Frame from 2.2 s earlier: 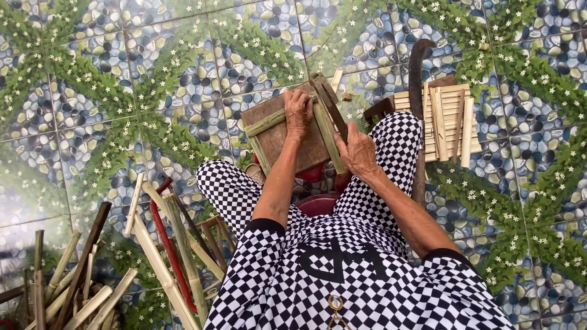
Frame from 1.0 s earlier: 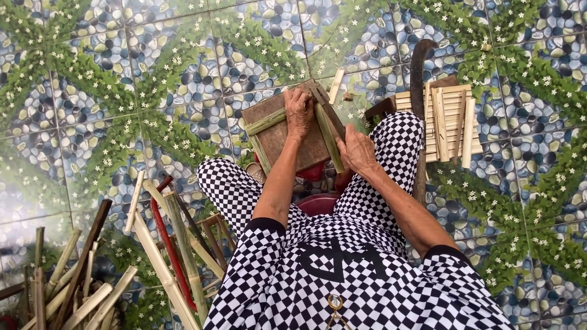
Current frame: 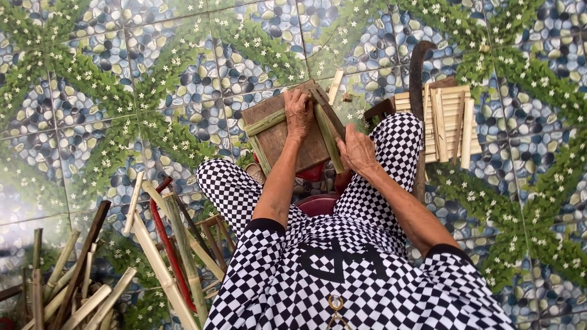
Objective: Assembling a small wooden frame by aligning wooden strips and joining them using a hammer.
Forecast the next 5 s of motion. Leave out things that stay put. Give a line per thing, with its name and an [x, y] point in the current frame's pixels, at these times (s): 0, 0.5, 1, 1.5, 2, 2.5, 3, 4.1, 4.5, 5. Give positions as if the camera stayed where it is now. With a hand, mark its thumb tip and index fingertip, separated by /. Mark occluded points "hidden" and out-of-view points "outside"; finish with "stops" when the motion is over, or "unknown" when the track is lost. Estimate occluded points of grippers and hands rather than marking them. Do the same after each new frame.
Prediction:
claw hammer: [335, 122] [335, 122] [335, 123] [335, 125] [338, 118] [336, 117] [335, 114] [341, 113] [347, 118] [341, 120]
right hand: [337, 138]/[346, 134] [337, 139]/[345, 135] [335, 141]/[345, 136] [337, 140]/[347, 135] [336, 132]/[347, 127] [336, 133]/[346, 126] [336, 132]/[347, 126] [339, 129]/[352, 124] [346, 133]/[356, 131] [342, 135]/[352, 135]

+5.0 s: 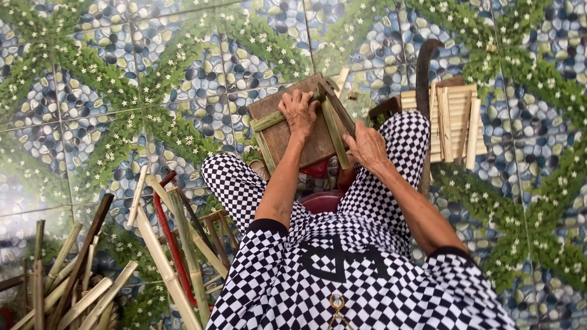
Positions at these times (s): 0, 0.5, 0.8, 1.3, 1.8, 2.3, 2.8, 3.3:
claw hammer: [346, 119] [363, 121] [360, 128] [347, 124] [347, 122] [347, 115] [352, 111] [351, 119]
right hand: [346, 134]/[356, 134] [353, 134]/[362, 137] [351, 141]/[360, 144] [349, 137]/[358, 135] [348, 136]/[358, 131] [345, 128]/[357, 124] [346, 125]/[358, 117] [348, 133]/[361, 132]

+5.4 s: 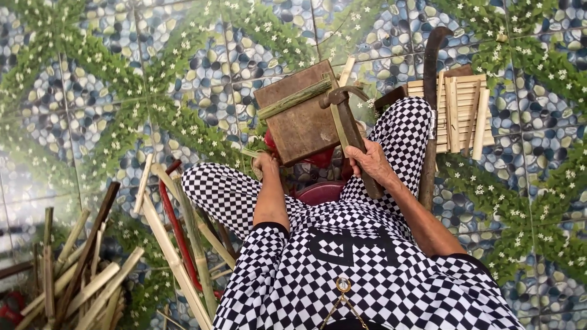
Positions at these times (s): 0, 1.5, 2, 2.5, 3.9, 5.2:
claw hammer: [352, 138] [346, 116] [350, 121] [333, 150] [338, 170] [338, 170]
flat green bamboo strip: [254, 155] [310, 162] [313, 163] hidden hidden hidden
left hand: [260, 152]/[260, 153] [315, 165]/[309, 161] [314, 164]/[309, 164] [313, 148]/[304, 152] [312, 101]/[309, 87] [312, 100]/[316, 86]
right hand: [344, 147]/[351, 160] [339, 128]/[346, 136] [340, 132]/[346, 140] [327, 155]/[330, 160] [338, 149]/[347, 137] [341, 151]/[350, 137]

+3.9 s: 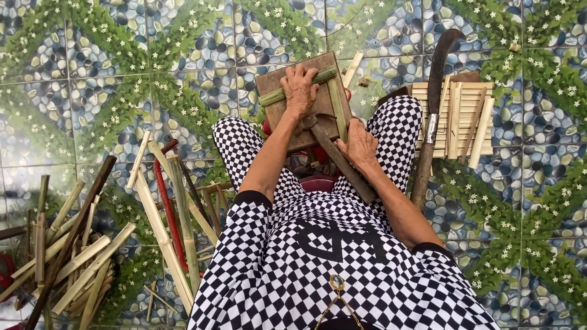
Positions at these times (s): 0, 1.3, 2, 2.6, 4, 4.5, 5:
flat green bamboo strip: [338, 107] [339, 111] [341, 122] stops
right hand: [339, 139]/[349, 127] [341, 140]/[353, 127] [331, 91]/[336, 72] stops

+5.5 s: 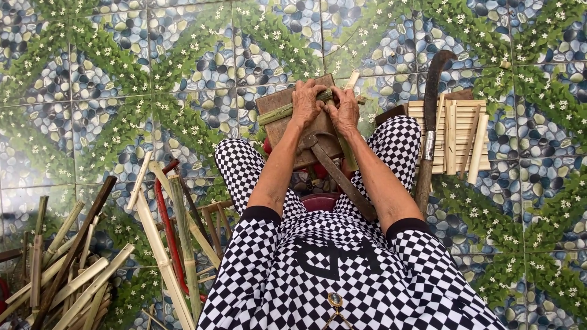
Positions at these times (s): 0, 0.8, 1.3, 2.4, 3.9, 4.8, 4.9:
right hand: [326, 106]/[331, 87] [327, 104]/[330, 89] [327, 103]/[331, 90] [326, 103]/[332, 93] [326, 103]/[333, 93] [326, 178]/[340, 177] [330, 182]/[334, 179]

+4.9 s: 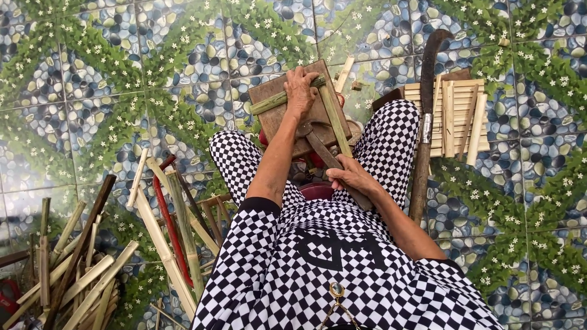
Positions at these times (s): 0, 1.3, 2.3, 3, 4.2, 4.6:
claw hammer: [332, 162] [351, 97] [351, 104] [350, 104] [351, 97] [356, 97]
right hand: [329, 173]/[333, 170] [359, 113]/[357, 97] [361, 118]/[355, 101] [356, 119]/[354, 97] [357, 112]/[355, 92] [361, 112]/[361, 92]

